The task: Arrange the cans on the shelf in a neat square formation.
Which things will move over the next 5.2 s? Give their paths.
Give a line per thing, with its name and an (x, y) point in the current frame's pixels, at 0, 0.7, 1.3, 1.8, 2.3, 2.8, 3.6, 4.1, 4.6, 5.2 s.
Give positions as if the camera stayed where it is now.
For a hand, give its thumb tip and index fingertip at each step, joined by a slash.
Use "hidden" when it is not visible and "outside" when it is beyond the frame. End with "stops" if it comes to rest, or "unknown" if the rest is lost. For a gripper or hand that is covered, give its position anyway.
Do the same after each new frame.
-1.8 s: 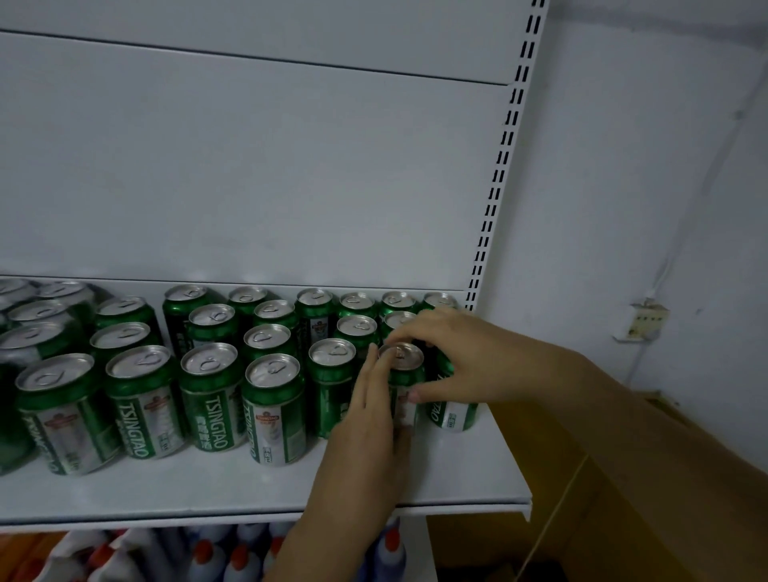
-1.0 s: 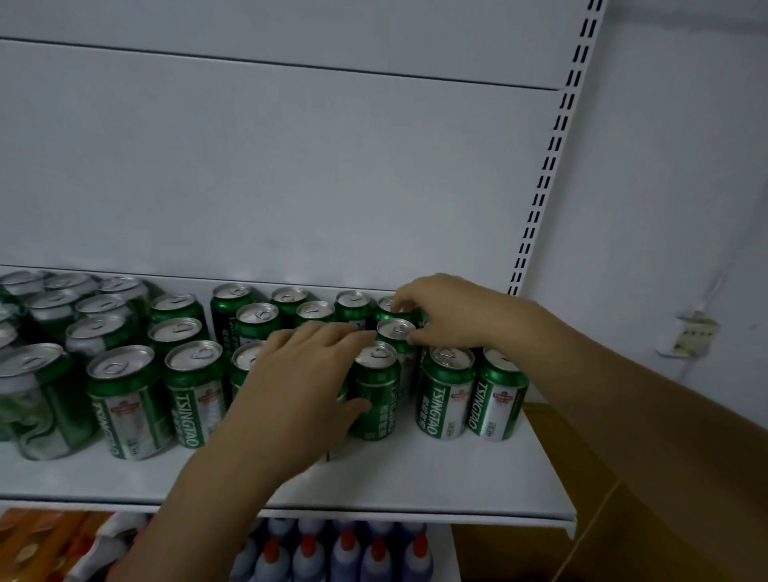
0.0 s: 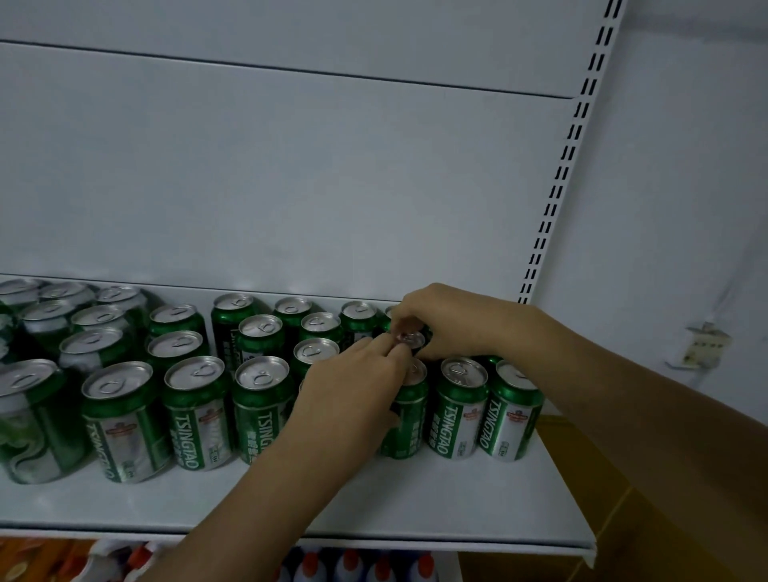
green Tsingtao can: hidden (325, 426) (324, 429) (321, 445) (328, 448) (331, 456) (277, 460) (170, 456) (201, 288) (189, 270)
green Tsingtao can: (316, 356) (316, 356) (316, 356) (316, 356) (316, 356) (345, 376) (349, 404) stops
green Tsingtao can: (320, 328) (320, 328) (324, 329) (355, 340) stops
green Tsingtao can: (293, 314) (293, 314) (293, 314) (293, 314) (293, 314) (293, 314) (293, 314) (292, 323) (308, 333) hidden
left hand: (394, 404)/(401, 359) (341, 444)/(331, 340) (314, 444)/(310, 329) (342, 469)/(340, 347) (343, 478)/(332, 331) (348, 475)/(364, 383) (295, 487)/(304, 361) (178, 490)/(204, 367) (209, 284)/(220, 225) (194, 266)/(204, 213)
right hand: (409, 352)/(394, 338) (367, 313)/(345, 304) (336, 350)/(305, 319) (367, 367)/(332, 327) (357, 363)/(317, 343) (359, 406)/(317, 375) (329, 308)/(294, 307) (303, 342)/(271, 312) (314, 337)/(286, 318) (244, 346)/(240, 331)

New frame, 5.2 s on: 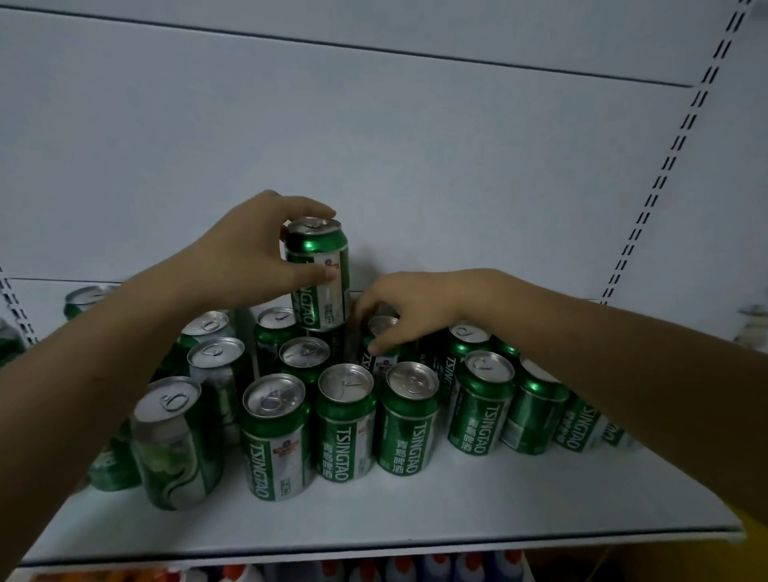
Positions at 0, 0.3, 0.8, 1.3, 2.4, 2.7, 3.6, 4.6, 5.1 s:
green Tsingtao can: (318, 274) (339, 266) (376, 307) (369, 329) (369, 313) stops
green Tsingtao can: (407, 418) (407, 418) (407, 418) (407, 418) (369, 354) (361, 352) (371, 341) stops
green Tsingtao can: (346, 422) (346, 422) (346, 422) (346, 422) (329, 422) (325, 422) (334, 427) (347, 426) (372, 404)
green Tsingtao can: (383, 340) (398, 347) (425, 357) (430, 363) (422, 338) stops
green Tsingtao can: (329, 322) (329, 322) (329, 322) (329, 322) (329, 322) (329, 322) (321, 317) (427, 365) (424, 415)
left hand: (335, 269)/(333, 212) (356, 262)/(352, 205) (391, 316)/(395, 268) (381, 351)/(383, 301) unknown
right hand: (369, 350)/(355, 334) (399, 362)/(364, 341) (440, 370)/(394, 356) (438, 348)/(404, 332) (373, 375)/(346, 333) (347, 374)/(331, 327) (326, 334)/(307, 292) (435, 360)/(402, 312) (426, 410)/(403, 356)

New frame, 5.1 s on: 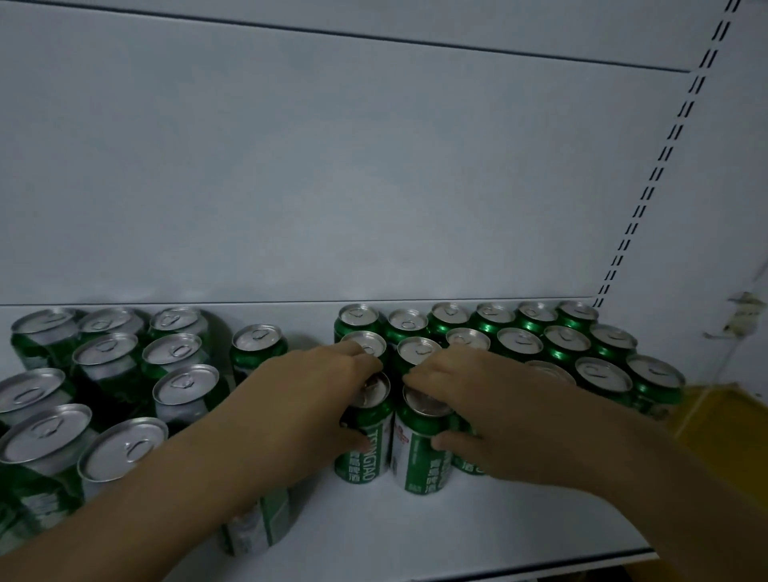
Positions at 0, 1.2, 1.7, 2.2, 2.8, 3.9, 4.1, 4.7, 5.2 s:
green Tsingtao can: (365, 430) (366, 432) (363, 428) (345, 418) stops
green Tsingtao can: (256, 510) hidden (266, 483) (238, 485) (211, 487) (273, 440) (272, 435) (270, 422) (270, 422)
green Tsingtao can: (422, 440) (422, 423) (419, 422) stops
green Tsingtao can: (285, 387) (285, 387) (285, 387) (285, 387) (285, 387) (298, 365) (297, 360) stops
green Tsingtao can: (258, 348) (258, 348) (258, 348) (258, 348) (258, 359) (298, 330) stops
green and silver Snow beer can: (124, 458) (124, 458) (124, 458) (124, 458) (124, 458) (124, 458) (124, 458) (124, 458) (125, 489)
left hand: (376, 433)/(389, 363) (351, 490)/(367, 379) (317, 479)/(299, 379) (168, 449)/(201, 360) (259, 343)/(291, 333) (273, 359)/(332, 315) (270, 371)/(321, 337) (196, 333)/(221, 322) (165, 381)/(205, 343)
right hand: (425, 436)/(397, 375) (424, 464)/(407, 379) (350, 477)/(340, 392) (204, 548)/(249, 411) (184, 529)/(226, 405) (266, 463)/(280, 386) (287, 463)/(276, 376) outside/(140, 446) (74, 552)/(128, 432)

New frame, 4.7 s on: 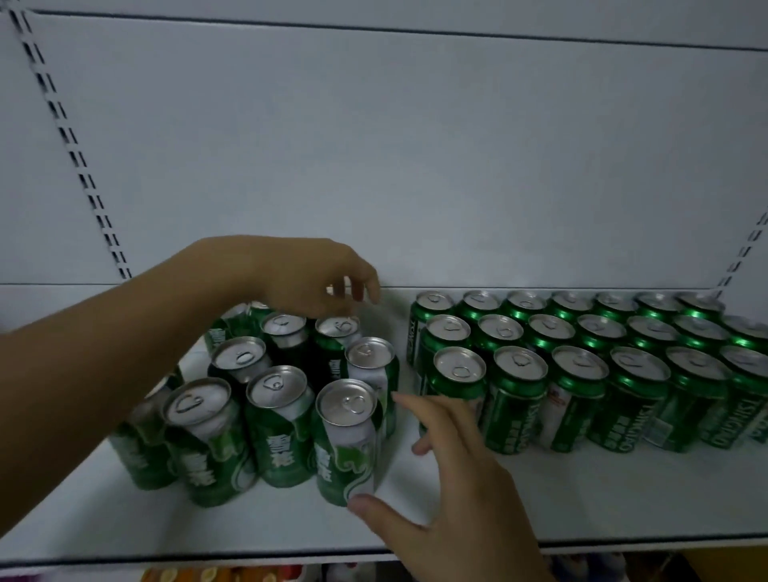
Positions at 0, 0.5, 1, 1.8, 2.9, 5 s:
green and silver Snow beer can: (348, 440) (361, 433) (371, 419) (386, 401) stops
green and silver Snow beer can: (372, 378) (372, 378) (372, 378) (372, 378) (372, 378) (324, 285)
green and silver Snow beer can: (337, 342) (344, 340) (379, 318) (388, 309) (383, 325) (383, 325)
left hand: (361, 311)/(378, 302) (337, 352)/(368, 320) (360, 330)/(402, 312) (363, 351)/(391, 302) (324, 313)/(367, 291) (326, 275)/(354, 232)
right hand: (345, 524)/(388, 397) (320, 483)/(356, 388) (339, 457)/(360, 377) (378, 427)/(373, 366) (386, 420)/(376, 368) (381, 436)/(371, 377)

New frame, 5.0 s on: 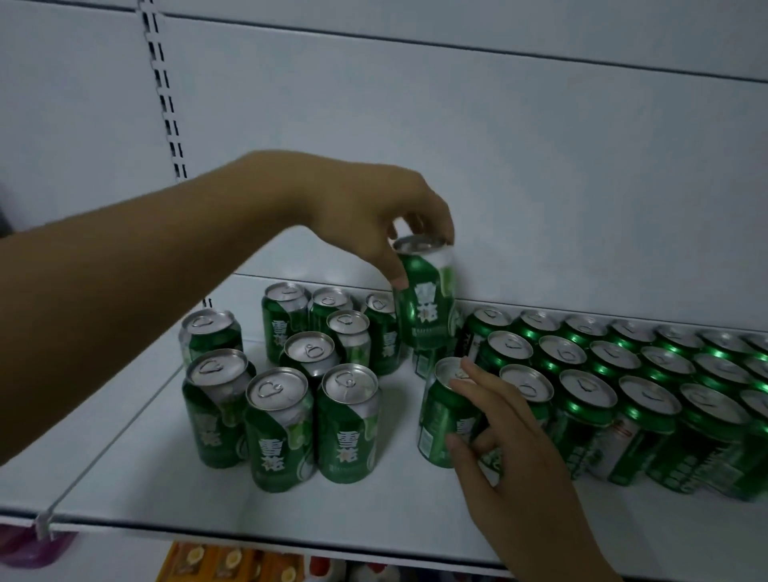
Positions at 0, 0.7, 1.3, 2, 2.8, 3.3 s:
green and silver Snow beer can: (425, 292) (265, 296) (276, 331) stops
green and silver Snow beer can: (349, 422) (349, 422) (349, 422) (349, 422) (324, 423) (280, 410)
green and silver Snow beer can: (281, 428) (281, 428) (281, 428) (281, 428) (255, 423) (207, 433)
green and silver Snow beer can: (221, 408) (221, 408) (221, 408) (221, 408) (208, 394) (203, 360)
left hand: (417, 281)/(438, 242) (264, 289)/(284, 244) (276, 353)/(296, 308) (251, 356)/(259, 302) (235, 479)/(212, 355) (254, 470)/(206, 337)
right hand: (446, 445)/(443, 385) (428, 447)/(429, 403) (438, 461)/(438, 415) (343, 477)/(378, 382) (303, 465)/(343, 367) (259, 448)/(314, 349)

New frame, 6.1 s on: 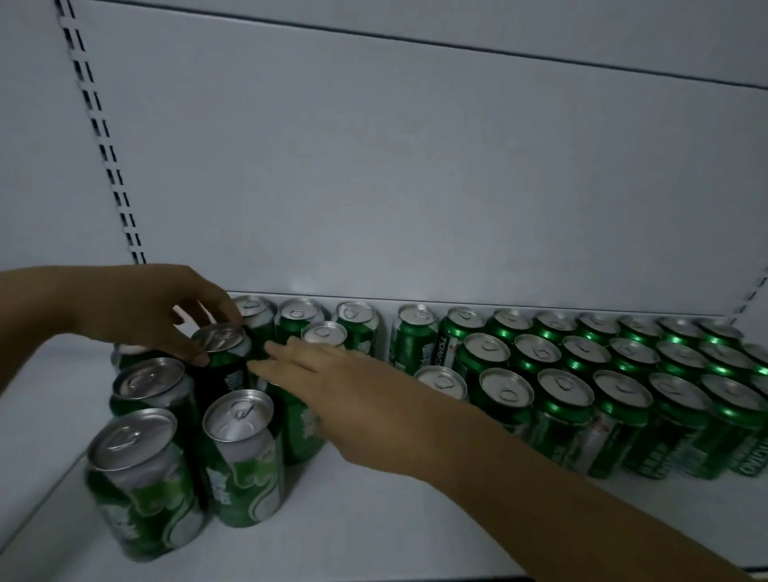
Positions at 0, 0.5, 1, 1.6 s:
right hand: (336, 410)/(258, 354) (480, 454)/(453, 406) (540, 491)/(515, 443) (468, 484)/(452, 390)

